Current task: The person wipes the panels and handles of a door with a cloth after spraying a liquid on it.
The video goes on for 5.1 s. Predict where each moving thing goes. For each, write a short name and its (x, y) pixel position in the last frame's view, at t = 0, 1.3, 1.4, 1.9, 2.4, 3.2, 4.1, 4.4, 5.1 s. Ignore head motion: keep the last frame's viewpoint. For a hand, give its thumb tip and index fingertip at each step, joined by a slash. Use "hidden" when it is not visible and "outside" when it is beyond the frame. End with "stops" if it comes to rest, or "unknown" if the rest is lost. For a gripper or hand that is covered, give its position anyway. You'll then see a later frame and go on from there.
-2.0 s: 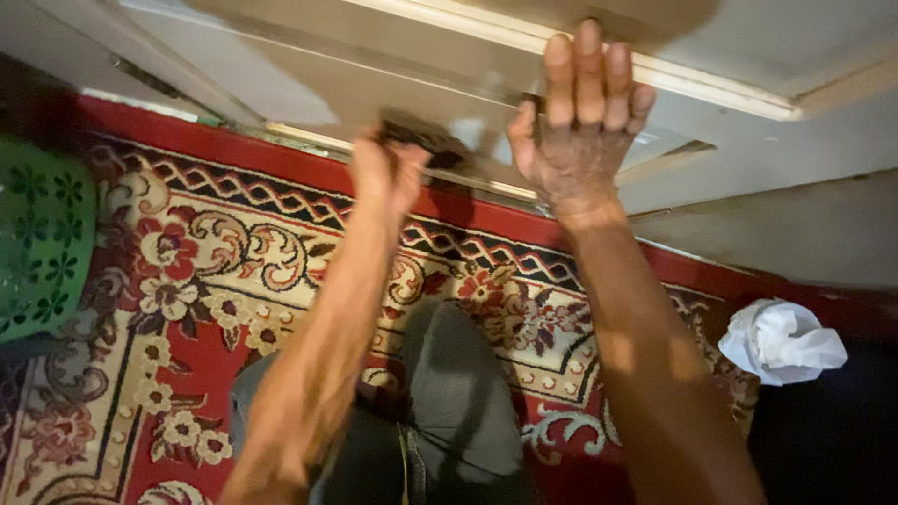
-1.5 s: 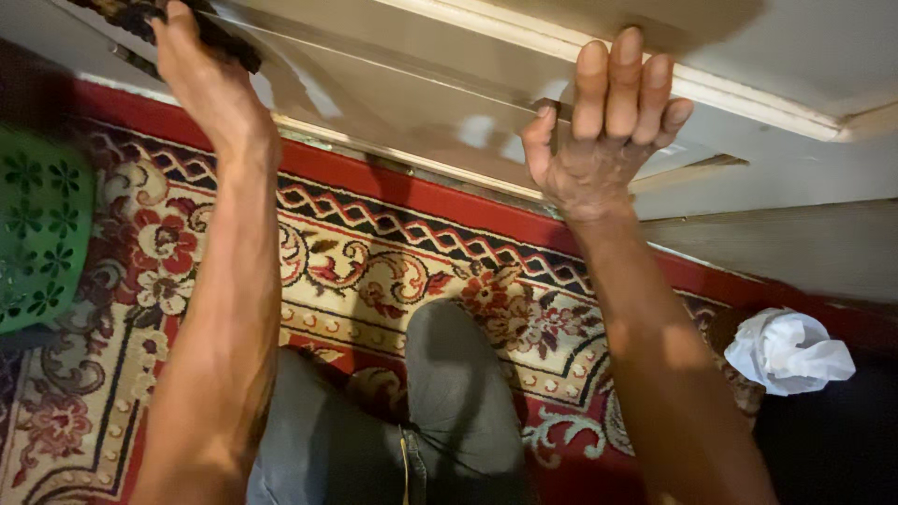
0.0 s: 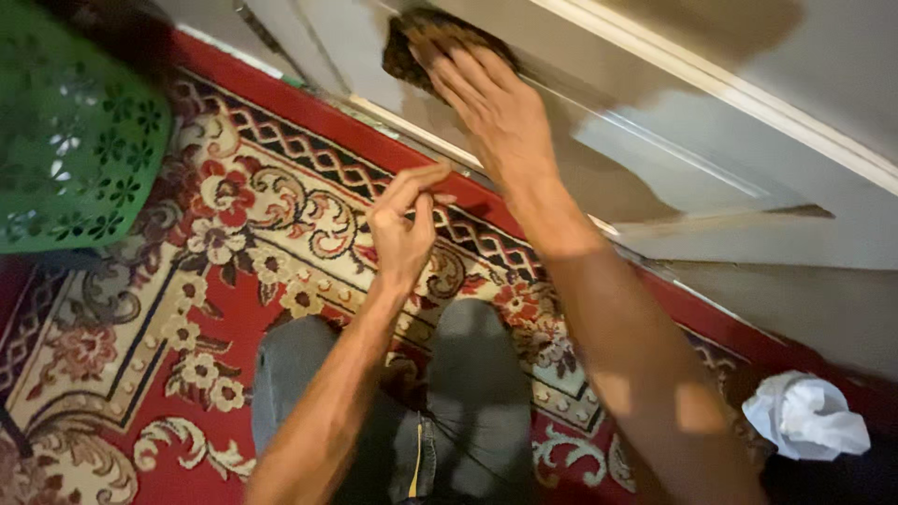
dark brown checkered cloth: (438, 49) (575, 209) (550, 194) (440, 94) (633, 269) outside hidden hidden hidden
left hand: (426, 187)/(448, 169) (365, 227)/(389, 209) (360, 227)/(384, 208) (229, 143)/(255, 108) outside/(30, 42) (78, 409)/(147, 289) unknown
right hand: (476, 117)/(440, 69) (595, 230)/(589, 201) (570, 215)/(561, 181) (491, 131)/(448, 71) (729, 290)/(690, 253) outside unknown

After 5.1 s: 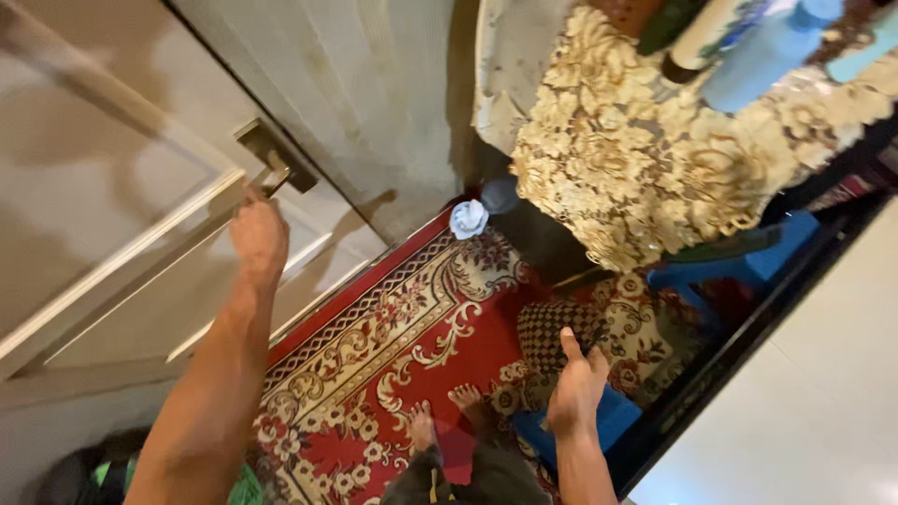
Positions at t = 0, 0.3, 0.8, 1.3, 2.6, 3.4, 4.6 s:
dark brown checkered cloth: (558, 334) (595, 375) (630, 457) (683, 488) outside outside outside
cream panelled door with metal handle: (105, 224) (147, 216) (193, 244) (188, 256) (45, 504) outside outside
left hand: (276, 204)/(250, 186) (278, 207)/(267, 199) (299, 211)/(288, 211) (313, 243)/(299, 239) outside outside outside
right hand: (566, 333)/(596, 348) (609, 375)/(625, 380) (649, 461)/(651, 462) (707, 498)/(763, 497) outside/(707, 495) outside outside

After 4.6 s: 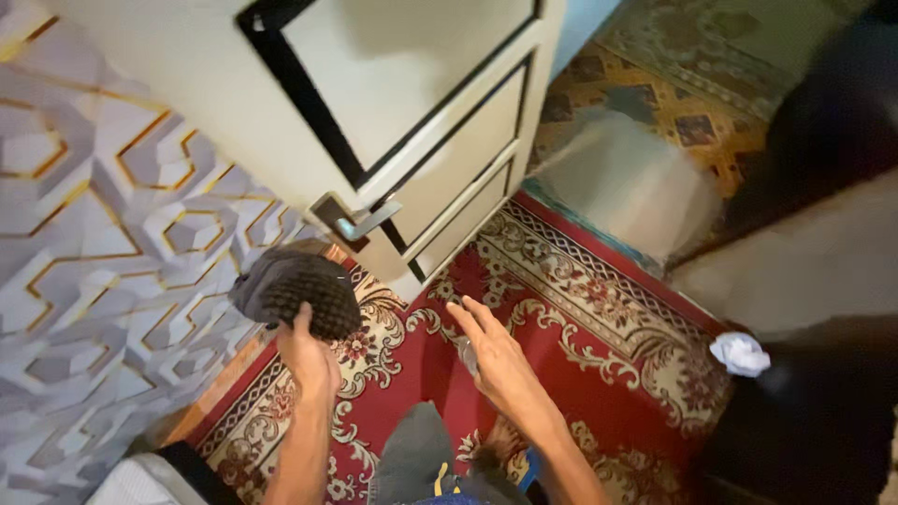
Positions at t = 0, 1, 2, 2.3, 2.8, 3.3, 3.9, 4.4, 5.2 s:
dark brown checkered cloth: (309, 297) (227, 32) (189, 55) (273, 161) (208, 29) (213, 28) (183, 51) (325, 241) (312, 234)
cream panelled door with metal handle: (407, 91) (464, 49) (453, 63) (450, 56) (481, 61) (500, 81) (499, 79) (474, 60) (408, 59)
small clear spray bottle: (470, 355) (434, 275) (437, 274) (445, 276) (458, 281) (472, 284) (476, 283) (476, 288) (459, 296)
left hand: (312, 304)/(305, 288) (293, 76)/(243, 43) (205, 76)/(154, 60) (275, 161)/(253, 151) (216, 38)/(168, 28) (218, 29)/(174, 16) (200, 53)/(164, 37) (328, 238)/(328, 237) (315, 234)/(294, 227)
right hand: (477, 361)/(452, 305) (443, 274)/(425, 237) (451, 272)/(425, 239) (457, 274)/(424, 241) (469, 269)/(428, 241) (472, 267)/(434, 239) (479, 269)/(442, 236) (483, 277)/(449, 245) (471, 284)/(453, 256)

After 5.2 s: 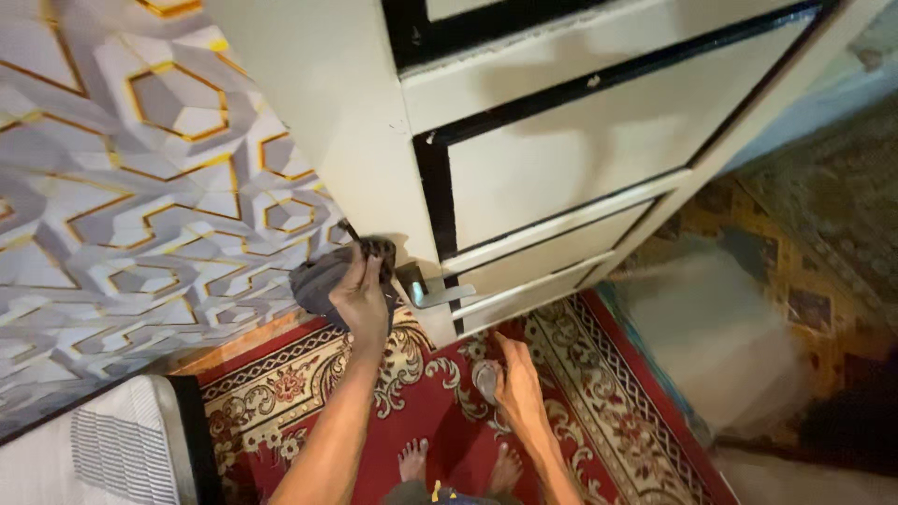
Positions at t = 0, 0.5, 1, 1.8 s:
dark brown checkered cloth: (372, 257) (341, 233) (353, 292) (524, 429)
small clear spray bottle: (487, 380) (476, 376) (468, 378) (558, 476)
left hand: (375, 258)/(359, 243) (341, 240)/(327, 223) (345, 301)/(343, 293) (509, 422)/(529, 426)
right hand: (505, 369)/(498, 332) (492, 375)/(494, 341) (483, 379)/(497, 353) (567, 466)/(598, 448)

